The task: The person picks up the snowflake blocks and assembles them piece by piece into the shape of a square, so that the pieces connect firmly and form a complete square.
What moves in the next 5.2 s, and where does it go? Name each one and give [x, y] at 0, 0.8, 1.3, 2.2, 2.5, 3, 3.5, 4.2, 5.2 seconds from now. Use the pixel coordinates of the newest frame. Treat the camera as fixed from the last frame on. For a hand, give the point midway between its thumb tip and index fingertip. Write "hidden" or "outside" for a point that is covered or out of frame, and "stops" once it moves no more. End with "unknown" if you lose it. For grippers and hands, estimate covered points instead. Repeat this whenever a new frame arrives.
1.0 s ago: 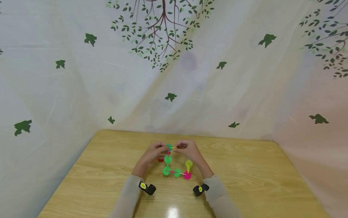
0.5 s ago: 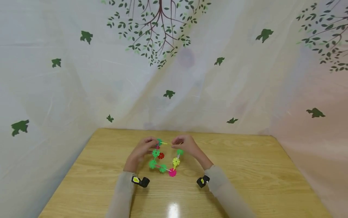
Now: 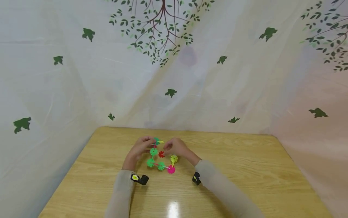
multicolored snowflake block square frame: [162, 159] [166, 160] [171, 162] [179, 156] [181, 155] [181, 155] [181, 155] [180, 154] [175, 158]
red snowflake block: [162, 154] [169, 150] [176, 146] [184, 137] [182, 138] [181, 141] [180, 141] [180, 141] [174, 144]
left hand: [156, 142] [161, 143] [166, 144] [169, 141] [170, 140] [172, 140] [175, 141] [174, 141] [171, 143]
right hand: [164, 152] [169, 151] [177, 148] [186, 135] [184, 136] [183, 138] [182, 138] stops

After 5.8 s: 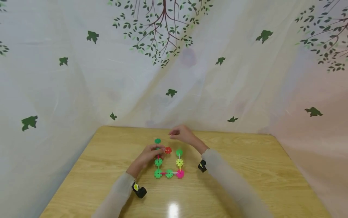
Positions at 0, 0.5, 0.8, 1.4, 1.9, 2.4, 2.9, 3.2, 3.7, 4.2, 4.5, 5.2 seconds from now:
multicolored snowflake block square frame: [169, 164] [168, 165] [168, 166] [169, 165] [174, 158] [178, 154] [179, 153] [180, 152] [182, 151] stops
red snowflake block: [168, 151] [167, 152] [167, 152] [169, 151] [173, 145] [176, 141] [178, 140] [178, 139] [180, 137] stops
dark green snowflake block: [158, 141] [158, 141] [158, 141] [175, 143] [184, 138] [184, 139] [184, 138] [184, 137] [185, 136] stops
left hand: [165, 149] [164, 150] [165, 150] [167, 148] [171, 144] [175, 140] [176, 138] [176, 138] [177, 137] stops
right hand: [170, 136] [161, 140] [159, 142] [175, 144] [184, 138] [186, 138] [186, 139] [185, 138] [187, 137] stops

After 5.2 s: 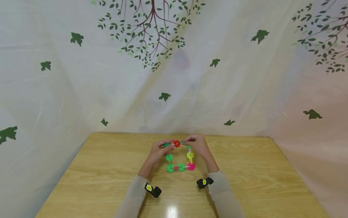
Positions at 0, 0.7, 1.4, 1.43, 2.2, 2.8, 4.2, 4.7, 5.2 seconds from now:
multicolored snowflake block square frame: [179, 157] [178, 156] [174, 156] [174, 156] [172, 155] stops
red snowflake block: [177, 144] [175, 143] [172, 142] stops
dark green snowflake block: [183, 142] [181, 142] [178, 142] [178, 142] [176, 143] stops

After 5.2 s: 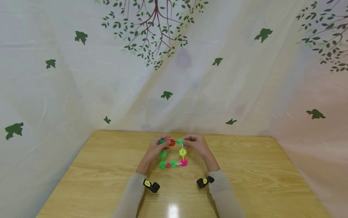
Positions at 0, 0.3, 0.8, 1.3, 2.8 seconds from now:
left hand: [171, 139] [167, 139] [163, 140] [166, 142] [166, 146]
right hand: [183, 140] [184, 140] [185, 139] [187, 141] [187, 145]

